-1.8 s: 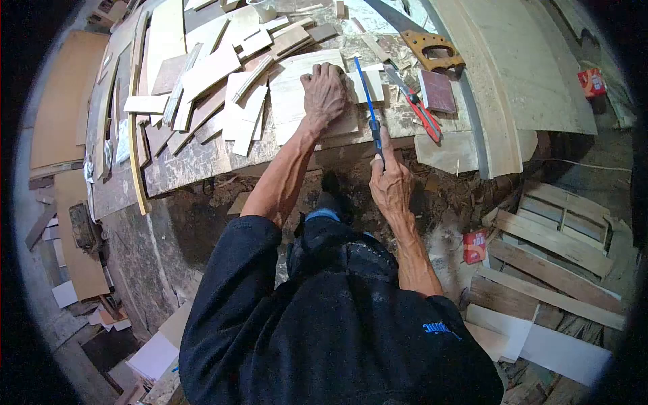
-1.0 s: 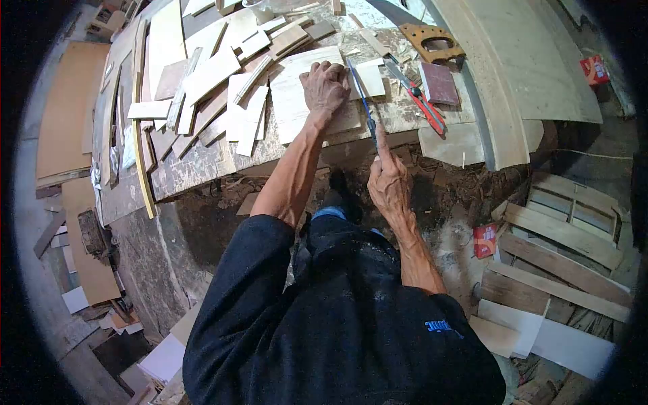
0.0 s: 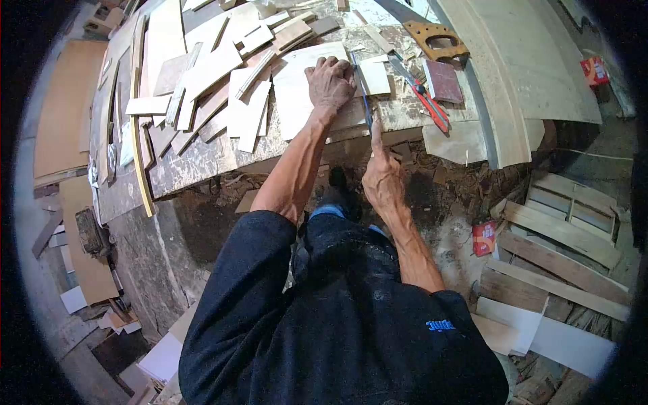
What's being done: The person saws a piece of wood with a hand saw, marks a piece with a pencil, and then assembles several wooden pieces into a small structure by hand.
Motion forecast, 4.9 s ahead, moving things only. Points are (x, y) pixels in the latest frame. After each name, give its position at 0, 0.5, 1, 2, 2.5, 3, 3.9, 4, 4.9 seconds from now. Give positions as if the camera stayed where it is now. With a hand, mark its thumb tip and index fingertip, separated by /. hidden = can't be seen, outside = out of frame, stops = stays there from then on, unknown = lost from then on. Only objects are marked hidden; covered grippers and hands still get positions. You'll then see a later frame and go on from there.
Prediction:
small hand saw with blue blade: (368, 115) (365, 98) (374, 108) (368, 114) (366, 108) (369, 104) (370, 110) stops
left hand: (352, 76)/(350, 70) (350, 77)/(350, 67) (348, 80)/(343, 64) (347, 77)/(340, 65) (348, 76)/(342, 65) (347, 76)/(342, 68) (352, 97)/(351, 75) stops
right hand: (374, 160)/(382, 118) (370, 140)/(378, 100) (381, 146)/(387, 112) (372, 160)/(379, 118) (375, 152)/(380, 109) (377, 143)/(378, 107) (377, 146)/(381, 106) (377, 146)/(381, 108) (376, 156)/(384, 114)

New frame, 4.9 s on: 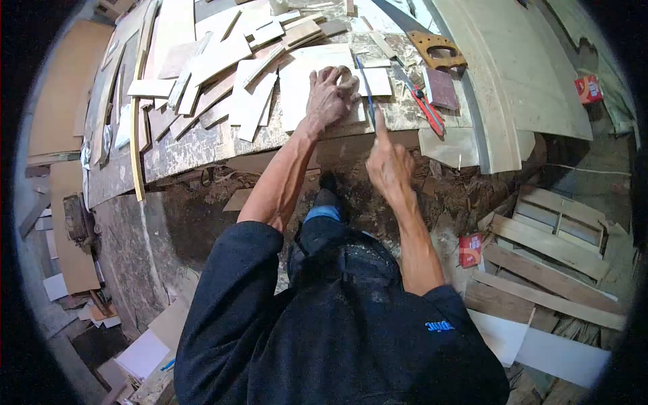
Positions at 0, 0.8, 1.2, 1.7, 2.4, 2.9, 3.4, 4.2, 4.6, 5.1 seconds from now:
small hand saw with blue blade: (372, 110) (369, 99) (371, 103) (370, 105) (372, 103) (379, 113) (381, 113) (373, 93) (374, 96) (376, 104)
left hand: (354, 96)/(356, 80) (354, 95)/(356, 81) (357, 95)/(357, 81) (353, 84)/(342, 61) (349, 79)/(347, 69) (354, 75)/(349, 70) (351, 76)/(348, 68) stops
right hand: (375, 152)/(385, 112) (376, 135)/(383, 96) (378, 142)/(382, 102) (374, 143)/(380, 104) (374, 143)/(384, 107) (381, 154)/(391, 117) (382, 153)/(392, 116) (380, 131)/(387, 92) (378, 134)/(385, 96) (379, 143)/(385, 106)

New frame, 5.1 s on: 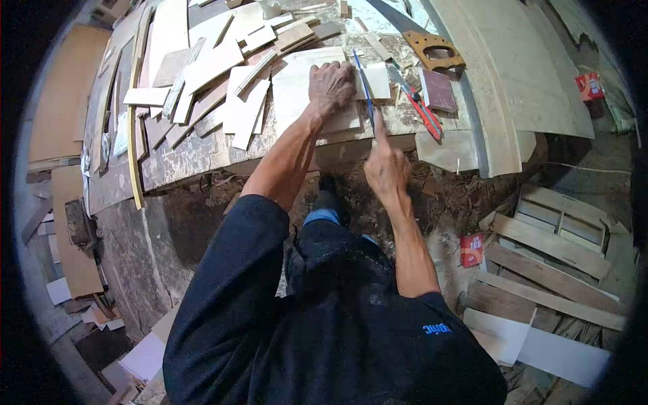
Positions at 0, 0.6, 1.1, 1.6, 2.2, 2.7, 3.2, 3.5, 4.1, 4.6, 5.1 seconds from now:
small hand saw with blue blade: (371, 109) (371, 114) (367, 95) (370, 104) (371, 115) (367, 97) (371, 116) (371, 116) (367, 99) (373, 116) (366, 96)
right hand: (374, 149)/(380, 112) (379, 159)/(383, 120) (371, 129)/(378, 91) (374, 141)/(379, 104) (379, 155)/(383, 118) (375, 128)/(376, 95) (379, 152)/(380, 116) (381, 158)/(382, 124) (374, 135)/(378, 96) (382, 153)/(383, 119) (373, 130)/(375, 91)

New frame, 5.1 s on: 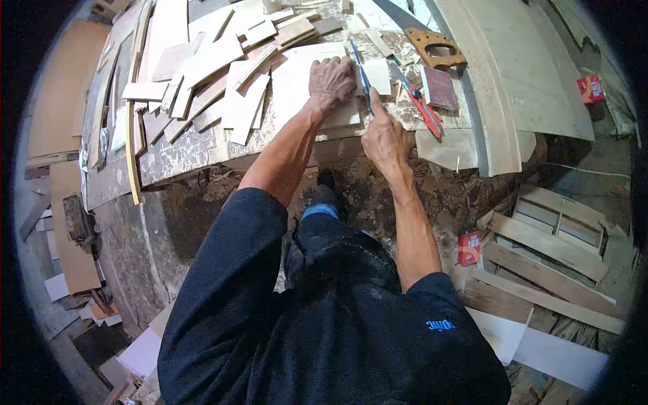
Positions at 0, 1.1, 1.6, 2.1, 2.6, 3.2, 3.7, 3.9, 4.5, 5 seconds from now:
small hand saw with blue blade: (367, 92) (371, 109) (375, 117) (367, 94) (373, 110) (368, 97) (373, 115) (369, 98) (366, 93) (375, 118)
right hand: (373, 126)/(376, 87) (379, 145)/(382, 109) (383, 153)/(386, 116) (374, 128)/(377, 91) (384, 139)/(383, 102) (376, 128)/(378, 94) (381, 156)/(384, 117) (379, 130)/(379, 93) (377, 125)/(378, 91) (382, 151)/(385, 111)

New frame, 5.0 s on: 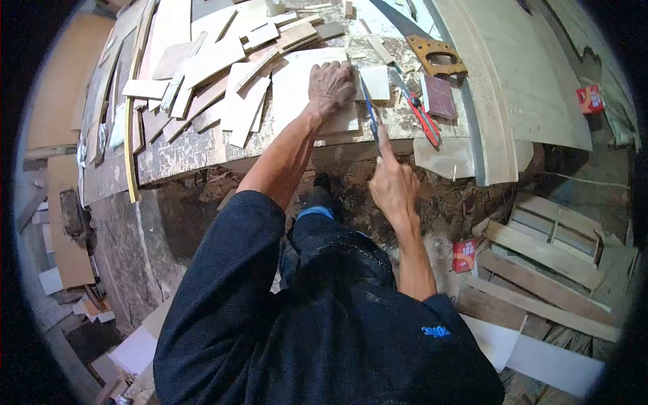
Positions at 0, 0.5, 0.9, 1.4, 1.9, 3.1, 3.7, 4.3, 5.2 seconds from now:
small hand saw with blue blade: (374, 126) (368, 105) (367, 102) (373, 125) (368, 107) (367, 112) (365, 114) (367, 117) (369, 131)
right hand: (379, 158)/(384, 119) (375, 137)/(378, 100) (374, 133)/(377, 99) (381, 163)/(386, 129) (374, 139)/(379, 106) (373, 151)/(378, 109) (374, 145)/(377, 111) (373, 155)/(377, 120) (375, 166)/(381, 131)

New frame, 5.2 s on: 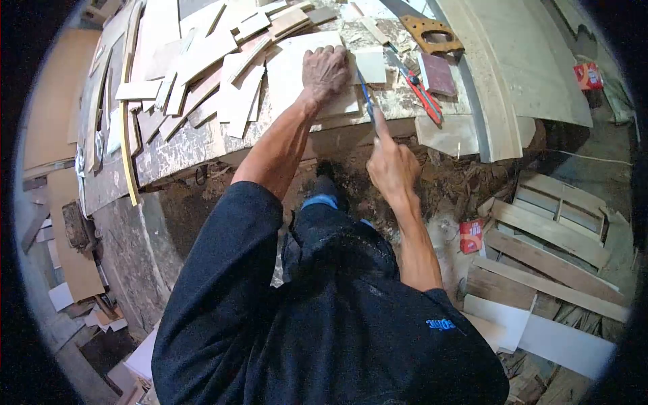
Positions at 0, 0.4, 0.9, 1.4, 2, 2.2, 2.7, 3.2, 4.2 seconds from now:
small hand saw with blue blade: (370, 110) (365, 101) (367, 100) (374, 121) (368, 105) (366, 104) (366, 100) (376, 129) (370, 108)
right hand: (379, 145)/(382, 110) (372, 134)/(375, 100) (375, 136)/(376, 100) (379, 158)/(382, 122) (376, 136)/(377, 102) (375, 143)/(379, 108) (371, 134)/(377, 101) (382, 169)/(387, 133) (378, 142)/(381, 107)

